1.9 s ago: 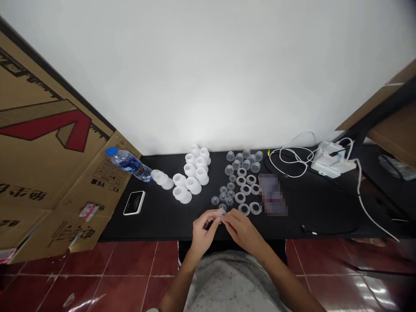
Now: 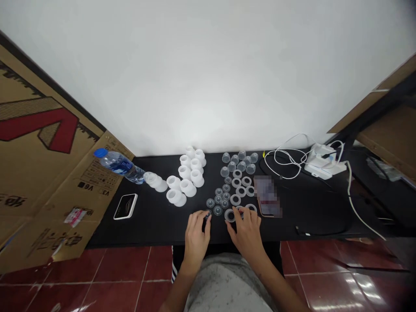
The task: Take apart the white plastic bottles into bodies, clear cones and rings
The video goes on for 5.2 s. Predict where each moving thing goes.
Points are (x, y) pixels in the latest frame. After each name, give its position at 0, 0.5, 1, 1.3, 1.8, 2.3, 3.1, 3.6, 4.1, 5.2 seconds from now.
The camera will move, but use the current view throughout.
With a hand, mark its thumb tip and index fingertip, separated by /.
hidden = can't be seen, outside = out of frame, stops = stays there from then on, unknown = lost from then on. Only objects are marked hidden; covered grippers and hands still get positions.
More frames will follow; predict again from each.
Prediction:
small clear cone: (226, 188) (226, 188) (226, 188) (226, 188) (226, 188) (223, 189) (218, 182) stops
left hand: (208, 218)/(210, 212) (208, 206)/(207, 196) (206, 200)/(209, 195) (206, 198)/(209, 191) (212, 195)/(214, 199) (214, 189)/(216, 182) (216, 186)/(216, 184) (214, 190)/(216, 193) (214, 190)/(216, 193) (207, 201)/(210, 200)
right hand: (230, 219)/(231, 208) (229, 213)/(234, 204) (223, 198)/(226, 196) (228, 193)/(227, 196) (222, 191)/(221, 195) (226, 187)/(226, 189) (220, 179)/(222, 181) (224, 185)/(225, 186) (221, 186)/(221, 186) (232, 196)/(231, 196)

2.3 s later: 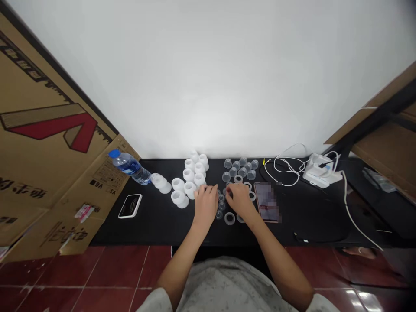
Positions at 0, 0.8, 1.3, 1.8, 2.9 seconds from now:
left hand: (216, 192)/(218, 185) (218, 189)/(218, 187) (216, 193)/(218, 196) (216, 193)/(218, 196) (209, 203)/(212, 202)
right hand: (228, 191)/(227, 193) (222, 183)/(223, 185) (226, 189)/(226, 190) (222, 189)/(222, 190) (233, 200)/(232, 200)

